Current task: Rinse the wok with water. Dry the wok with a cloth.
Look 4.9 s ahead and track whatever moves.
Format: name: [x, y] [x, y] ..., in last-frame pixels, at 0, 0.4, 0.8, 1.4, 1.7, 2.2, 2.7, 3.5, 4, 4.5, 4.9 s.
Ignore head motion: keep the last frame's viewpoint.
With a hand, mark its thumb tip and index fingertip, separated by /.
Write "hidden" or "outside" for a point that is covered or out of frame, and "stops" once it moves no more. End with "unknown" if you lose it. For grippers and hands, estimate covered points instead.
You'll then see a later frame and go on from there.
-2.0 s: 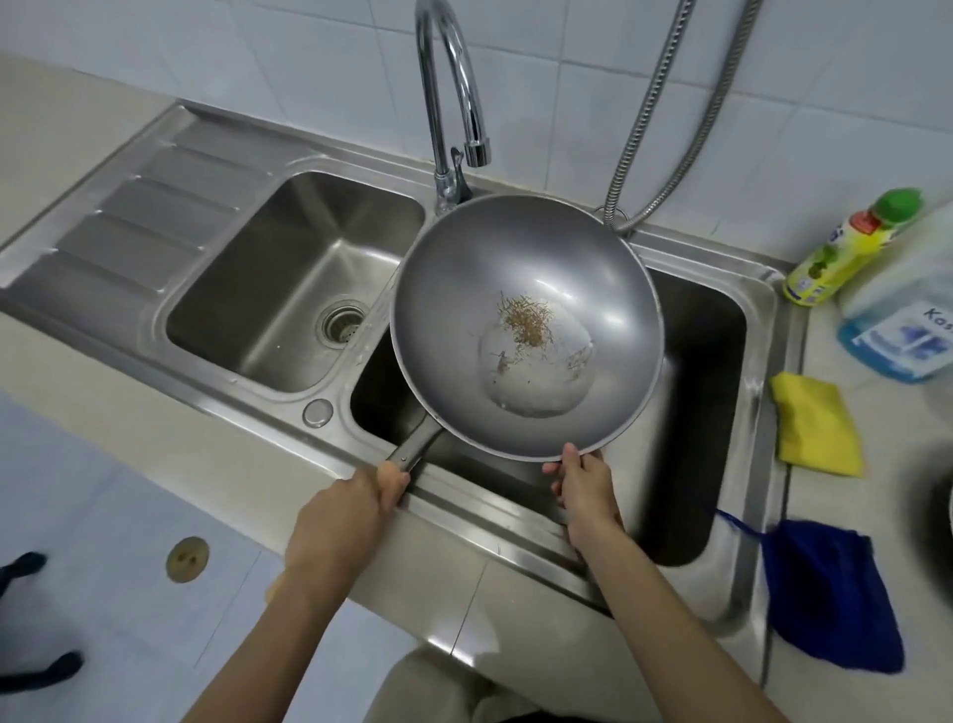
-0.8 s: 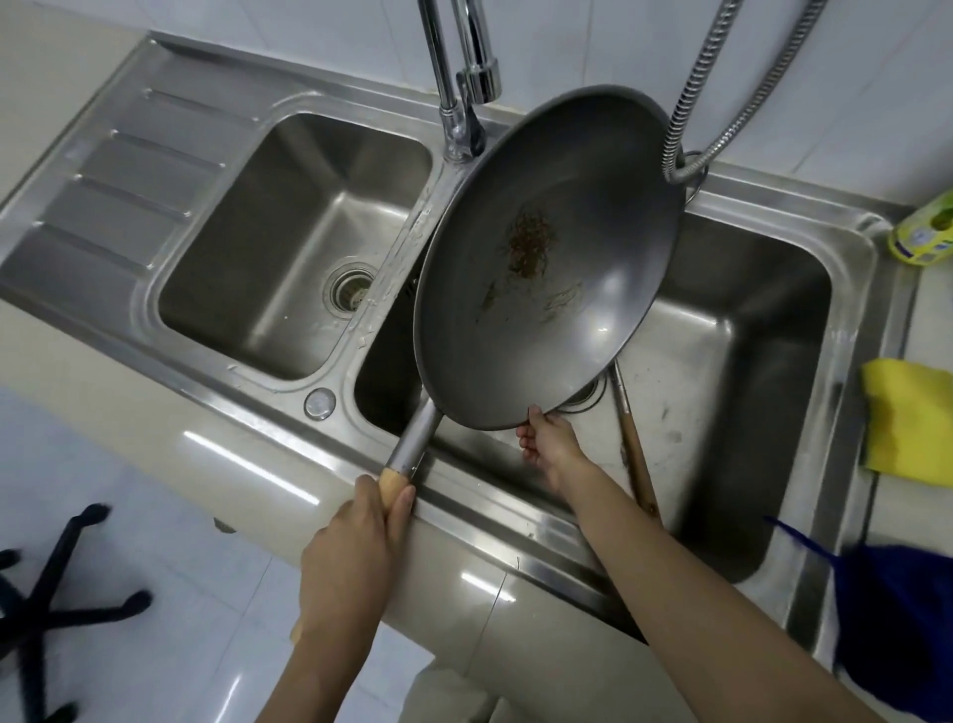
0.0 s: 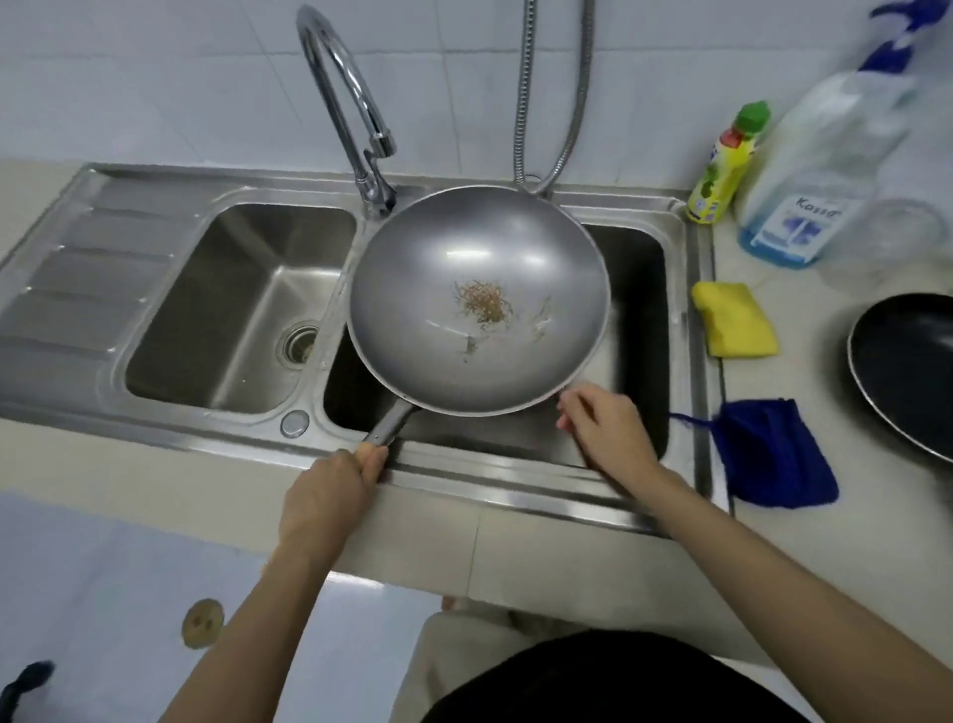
steel wok with wooden handle: [479, 301] [469, 301] [471, 300] [473, 293] [476, 289] [474, 289] [476, 291] [475, 291] [476, 287] [460, 281] [460, 281]
dark blue cloth: [773, 452] [752, 437] [729, 424] [442, 380] [477, 384] [474, 348] [521, 271] [500, 232] [405, 360] [424, 236] [439, 377]
right hand: [566, 394]/[561, 414] [705, 450]/[756, 404] [723, 436]/[722, 403] [439, 397]/[440, 348] [485, 392]/[471, 357] [473, 365]/[484, 329] [534, 288]/[529, 253] [516, 253]/[506, 211] [413, 374]/[393, 342] [433, 254]/[429, 212] [445, 386]/[425, 369]

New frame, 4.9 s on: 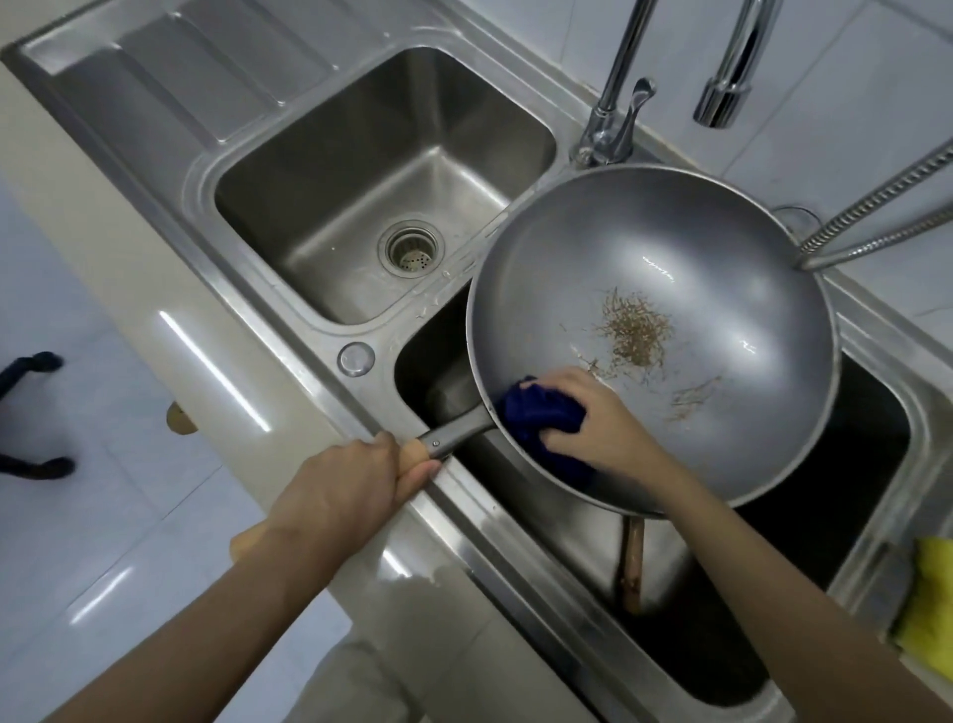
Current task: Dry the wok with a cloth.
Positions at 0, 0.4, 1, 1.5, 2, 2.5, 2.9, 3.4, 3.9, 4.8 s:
steel wok with wooden handle: [652, 340] [650, 334] [649, 337] [651, 337] [654, 340] [654, 346] [659, 368] [649, 354] [655, 362] [667, 452]
dark blue cloth: [539, 417] [672, 279] [631, 451] [644, 247] [586, 467] [600, 423] [629, 514] [843, 714] outside outside
left hand: [441, 467]/[394, 456] [439, 470]/[392, 457] [439, 465]/[387, 463] [440, 469]/[393, 456] [438, 461]/[388, 462] [437, 456]/[386, 465] [439, 461]/[385, 480] [420, 461]/[452, 430] [435, 460]/[394, 479] [369, 521]/[356, 525]
right hand: [541, 437]/[527, 390] [688, 306]/[694, 250] [629, 467]/[618, 426] [649, 272]/[661, 220] [572, 484]/[567, 444] [607, 428]/[609, 388] [636, 548]/[643, 483] outside [705, 508]/[683, 520] [699, 621]/[688, 655]

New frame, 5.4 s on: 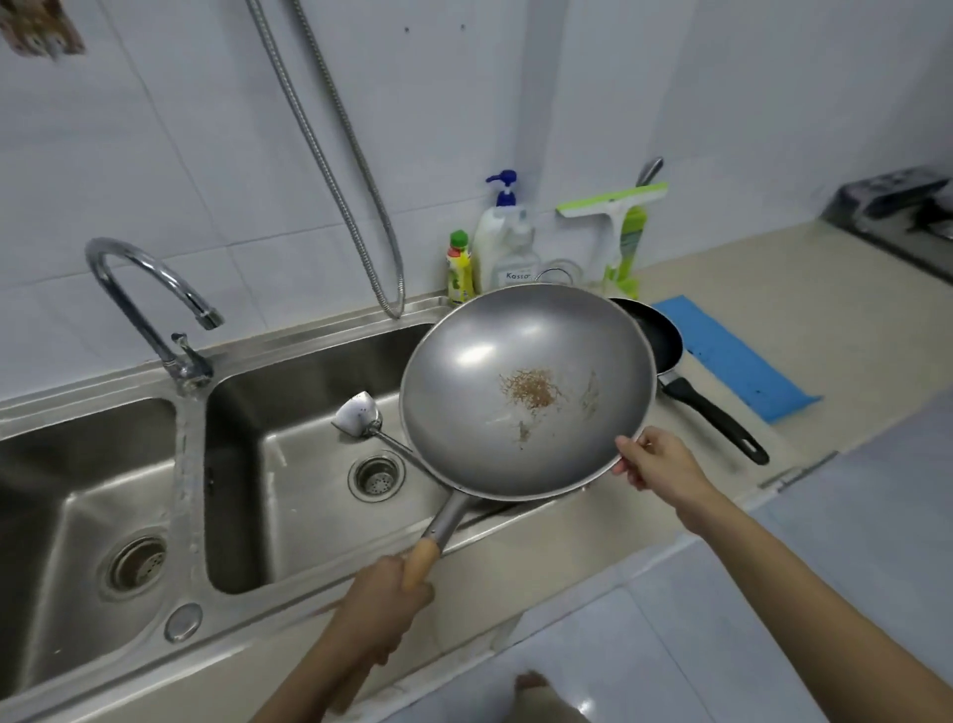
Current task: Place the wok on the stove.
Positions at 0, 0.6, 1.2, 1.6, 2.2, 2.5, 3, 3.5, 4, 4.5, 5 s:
steel wok with wooden handle: [529, 392] [717, 327] outside outside outside outside outside outside outside outside outside
left hand: [423, 586]/[421, 588] [604, 493]/[578, 503] [919, 420]/[896, 431] outside outside outside outside outside outside outside outside
right hand: [621, 437]/[629, 456] [811, 406]/[819, 423] outside outside outside outside outside outside outside outside outside

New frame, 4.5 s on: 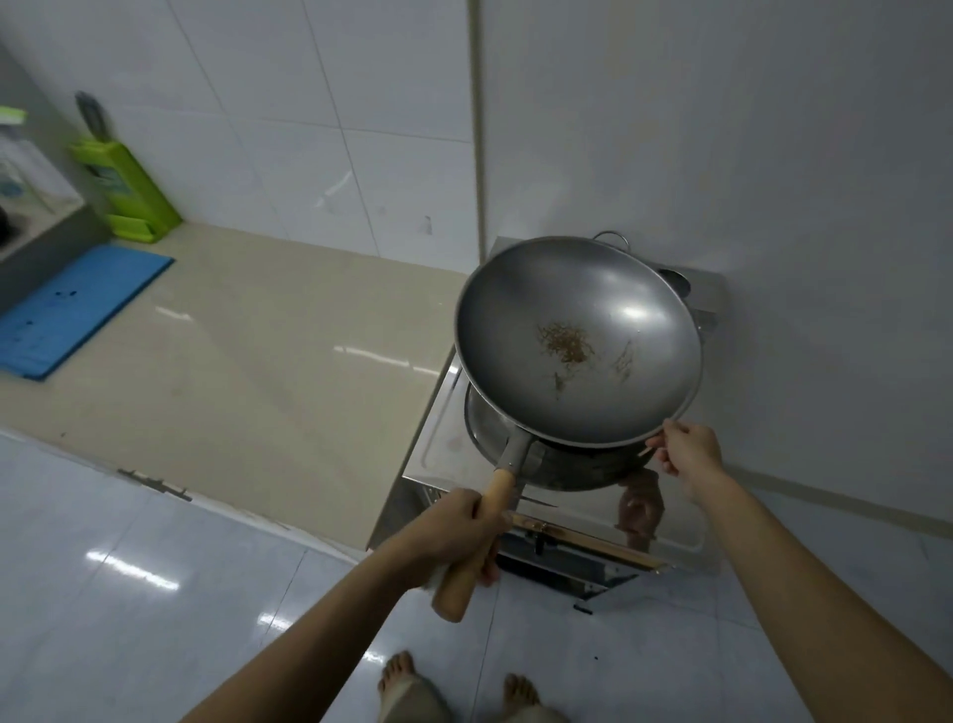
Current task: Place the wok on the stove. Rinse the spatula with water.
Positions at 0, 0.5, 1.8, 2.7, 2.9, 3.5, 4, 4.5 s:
left hand: [509, 517]/[500, 524] [443, 458]/[430, 487] outside outside outside outside outside outside
right hand: [670, 423]/[654, 439] [615, 367]/[625, 376] outside outside outside outside outside outside

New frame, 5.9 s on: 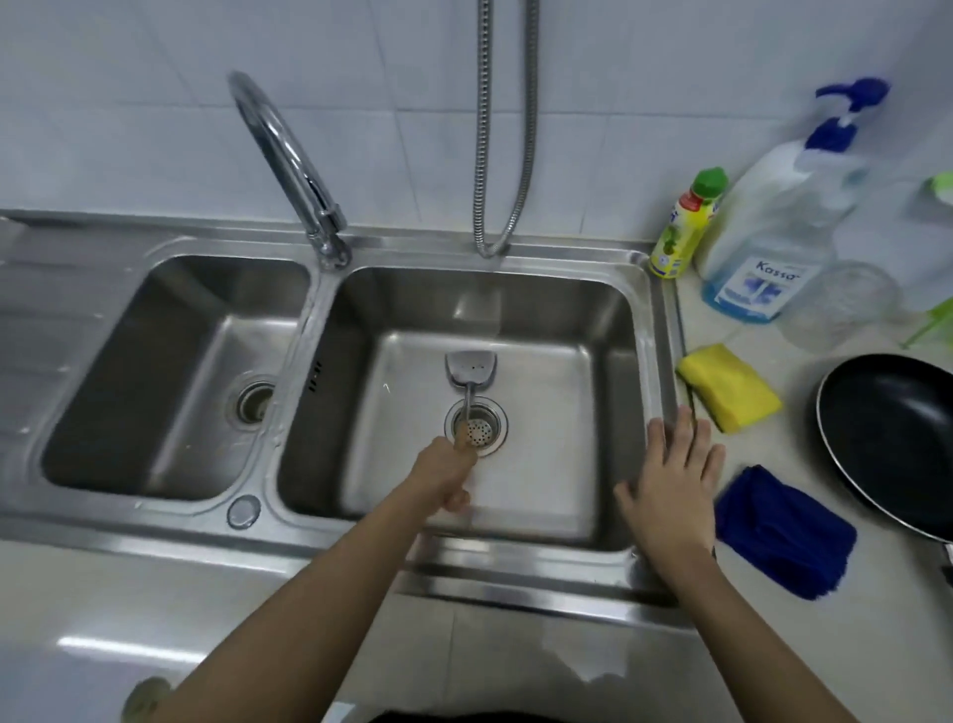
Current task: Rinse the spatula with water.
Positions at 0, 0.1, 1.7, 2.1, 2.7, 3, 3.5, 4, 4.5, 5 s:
metal spatula with wooden handle: [468, 405] [455, 414] [293, 393] [296, 392] [293, 392] [298, 402] [299, 384] [298, 381] [323, 429] [463, 436]
left hand: [466, 444]/[466, 466] [441, 456]/[448, 466] [224, 466]/[233, 488] [231, 458]/[241, 485] [232, 464]/[227, 460] [229, 486]/[225, 471] [233, 482]/[219, 463] [233, 456]/[229, 456] [273, 476]/[257, 525] [411, 477]/[397, 502]
right hand: [625, 495]/[663, 432] [627, 500]/[664, 436] [308, 231]/[316, 226] [304, 232]/[321, 237] [304, 231]/[313, 238] [304, 229]/[311, 234] [305, 229]/[302, 234] [306, 225]/[305, 233] [362, 221]/[364, 217] [666, 370]/[682, 340]

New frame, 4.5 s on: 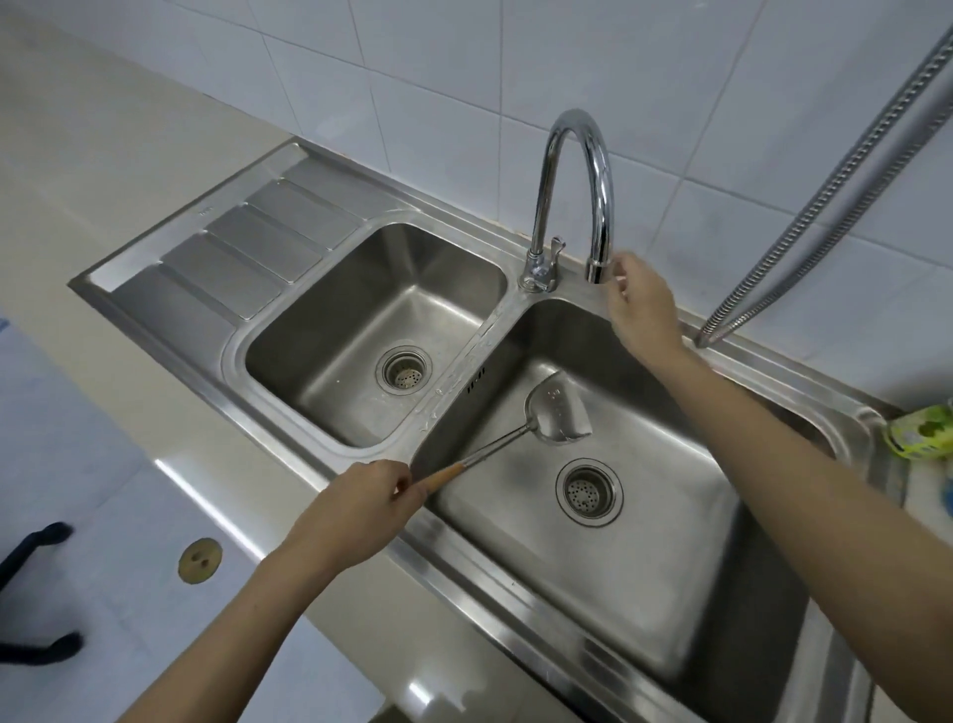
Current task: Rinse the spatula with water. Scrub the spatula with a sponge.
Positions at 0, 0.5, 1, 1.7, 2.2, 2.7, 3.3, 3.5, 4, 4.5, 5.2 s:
metal spatula with wooden handle: [488, 449] [620, 529] [673, 543] [631, 515] [635, 500] [658, 530] [638, 544] [632, 537] [635, 542] [642, 535] [619, 528]
yellow sponge: [931, 640] [931, 640] [855, 533] [706, 404] [630, 429] [702, 434] [728, 422] [668, 446] [712, 438] [765, 409] [710, 436]
left hand: [436, 473]/[403, 507] [556, 542]/[528, 555] [588, 562]/[561, 581] [563, 540]/[520, 564] [598, 513]/[552, 536] [578, 557]/[561, 579] [555, 568]/[530, 594] [564, 562]/[536, 590] [557, 563]/[526, 593] [559, 560]/[526, 584] [523, 536]/[510, 524]
right hand: [604, 271]/[602, 265] [872, 569]/[908, 546] [884, 580]/[896, 554] [719, 446]/[722, 420] [650, 460]/[633, 435] [726, 481]/[721, 446] [757, 472]/[754, 442] [690, 475]/[681, 451] [735, 476]/[727, 449] [791, 450]/[789, 429] [732, 459]/[718, 454]

